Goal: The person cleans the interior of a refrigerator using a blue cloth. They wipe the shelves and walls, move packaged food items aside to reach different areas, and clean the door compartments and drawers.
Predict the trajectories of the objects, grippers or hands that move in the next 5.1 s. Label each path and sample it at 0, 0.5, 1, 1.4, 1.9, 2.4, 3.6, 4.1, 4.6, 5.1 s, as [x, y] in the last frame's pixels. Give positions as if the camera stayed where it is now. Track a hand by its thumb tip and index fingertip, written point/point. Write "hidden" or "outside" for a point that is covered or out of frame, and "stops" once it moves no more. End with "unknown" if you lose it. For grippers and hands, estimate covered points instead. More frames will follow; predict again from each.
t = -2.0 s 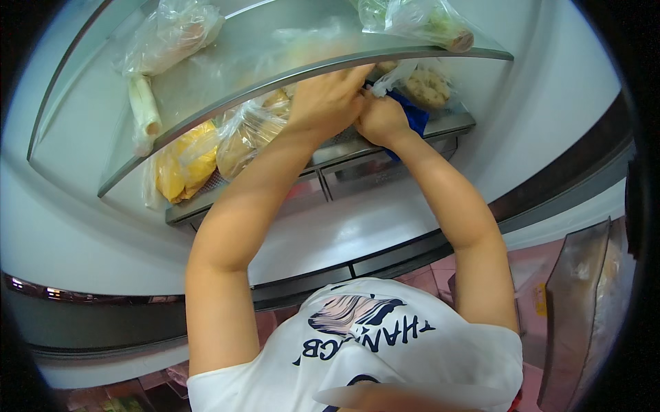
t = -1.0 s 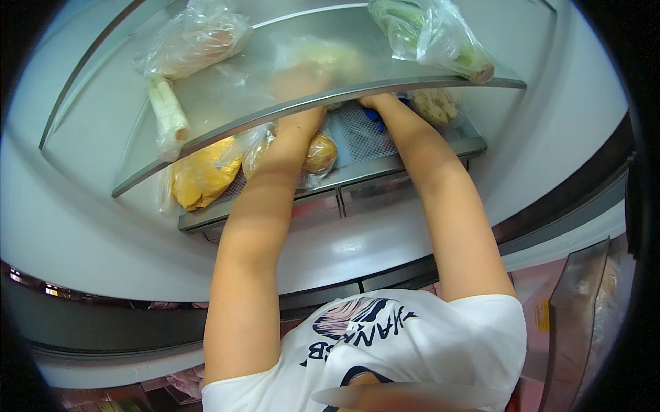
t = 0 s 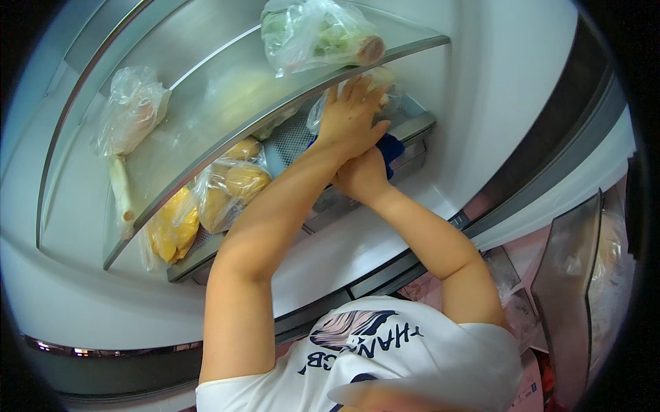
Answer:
blue cloth: [386, 150] [359, 147] [378, 147] [396, 113] [395, 103] [394, 94] [421, 112] [418, 116] [412, 99] [396, 124]
clear bag of ginger: [377, 93] [352, 92] [327, 126] [315, 154] [303, 147] stops
left hand: [384, 123]/[382, 86] [340, 115]/[344, 89] [295, 153]/[299, 142] [288, 190]/[294, 169] [335, 176]/[320, 137] [329, 168]/[315, 133] [332, 168]/[318, 134] stops
right hand: [327, 163]/[329, 145] [328, 168]/[330, 146] [377, 157]/[367, 137] [370, 120]/[366, 100] [311, 83]/[312, 72] [362, 88]/[366, 81] [390, 101]/[393, 97] [415, 110]/[415, 107] [409, 107]/[413, 79] [381, 144]/[384, 119]

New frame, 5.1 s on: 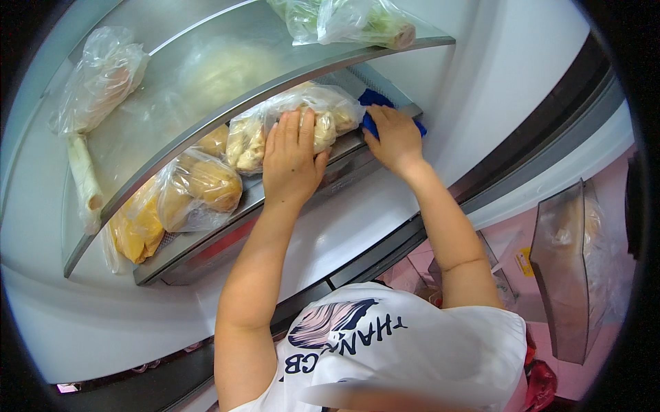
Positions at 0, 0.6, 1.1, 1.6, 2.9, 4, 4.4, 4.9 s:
blue cloth: [384, 111] [376, 119] [370, 135] [370, 123] [336, 157] [183, 241] [156, 264] [188, 246]
clear bag of ginger: [293, 124] [292, 124] [316, 97] [344, 81] stops
clear bag of potatoes: [201, 183] [201, 183] [201, 183] [201, 183] [215, 166] [237, 135] stops
left hand: [323, 150]/[311, 112] [323, 147]/[305, 110] [346, 112]/[340, 82] [335, 91]/[330, 78] [222, 189]/[209, 178] [216, 246]/[187, 232] [154, 276]/[136, 271] [202, 262]/[171, 247]
right hand: [367, 130]/[371, 106] [375, 141]/[380, 116] [378, 150]/[377, 122] [372, 141]/[373, 117] [354, 173]/[335, 138] [206, 254]/[183, 236] [159, 289]/[147, 278] [193, 273]/[177, 261]

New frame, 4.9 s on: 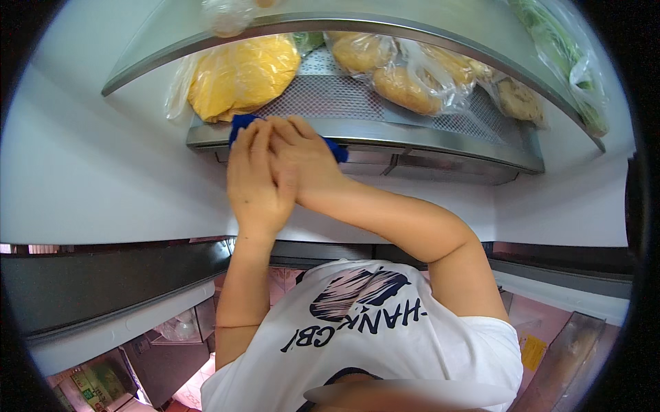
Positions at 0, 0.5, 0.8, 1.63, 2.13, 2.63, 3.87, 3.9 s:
blue cloth: [284, 136] [407, 127] [438, 131] [361, 130] [458, 140] [521, 167] [396, 178] [396, 186]
left hand: [294, 163]/[266, 126] [447, 200]/[446, 140] [472, 203]/[477, 148] [398, 192]/[378, 132] [472, 203]/[480, 148] [525, 199]/[540, 164] [394, 215]/[397, 166] [391, 220]/[394, 172]
right hand: [266, 167]/[255, 144] [411, 169]/[414, 136] [441, 170]/[448, 140] [367, 163]/[361, 132] [457, 169]/[462, 142] [516, 177]/[528, 157] [391, 204]/[404, 165] [395, 209]/[409, 172]

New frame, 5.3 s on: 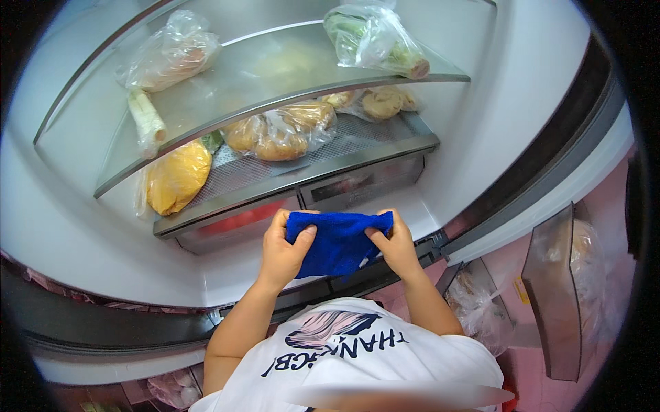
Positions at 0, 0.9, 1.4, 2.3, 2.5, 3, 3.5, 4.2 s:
blue cloth: [336, 241] [360, 210] [382, 219] [384, 242] [387, 233] [387, 228] [383, 214] [364, 57]
bagged long green vegetable: [373, 41] [373, 41] [367, 30] [369, 168] [363, 160] [361, 108] [370, 113] [362, 118]
left hand: [314, 225]/[306, 222] [359, 234]/[352, 217] [411, 85]/[415, 52] [293, 201]/[298, 193] [297, 195]/[302, 185] [344, 116]/[336, 108] [368, 147]/[348, 133] [331, 167]/[333, 153]
right hand: [367, 230]/[372, 221] [348, 230]/[360, 193] [384, 226]/[391, 199] [389, 224]/[393, 204] [394, 226]/[397, 207] [391, 226]/[395, 207] [388, 213]/[392, 195] [368, 68]/[375, 52]

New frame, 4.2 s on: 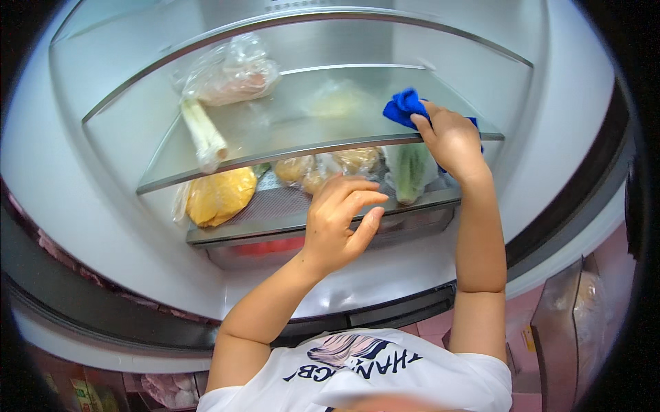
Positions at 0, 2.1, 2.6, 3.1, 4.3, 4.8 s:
blue cloth: [412, 111] [380, 110] [424, 99] [367, 106] [441, 87] [351, 92]
right hand: [416, 123]/[422, 107] [397, 119]/[402, 113] [429, 110]/[438, 108] [377, 113]/[368, 95] [448, 96]/[452, 98] [358, 104]/[354, 91]

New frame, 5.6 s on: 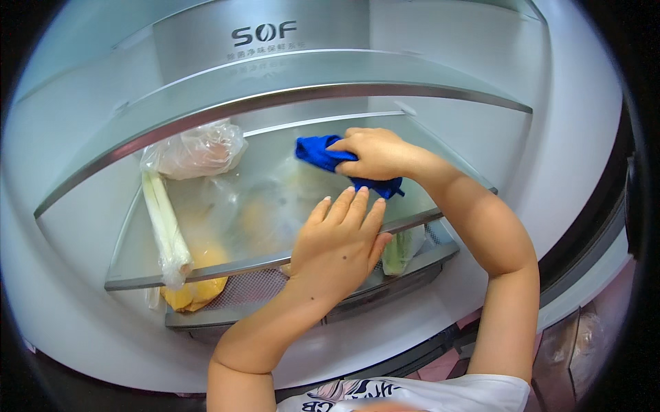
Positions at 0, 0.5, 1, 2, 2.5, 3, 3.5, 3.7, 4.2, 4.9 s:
blue cloth: [332, 157] [373, 125] [273, 152] [333, 156] [285, 243] [361, 191] [349, 217] [448, 157] [323, 192] [304, 198]
left hand: [386, 233]/[380, 202] [389, 234]/[382, 202] [393, 238]/[386, 207] [393, 256]/[395, 243] [390, 321]/[396, 316] [402, 357]/[410, 351] [373, 361]/[380, 355] [386, 346]/[393, 341] [311, 227]/[302, 176] [214, 140]/[181, 141]
right hand: [347, 168]/[340, 152] [372, 127]/[374, 125] [281, 162]/[267, 145] [344, 161]/[335, 143] [305, 221]/[284, 196] [378, 198]/[372, 174] [382, 224]/[376, 183] [461, 163]/[464, 148] [333, 205]/[344, 199] [322, 215]/[335, 210]

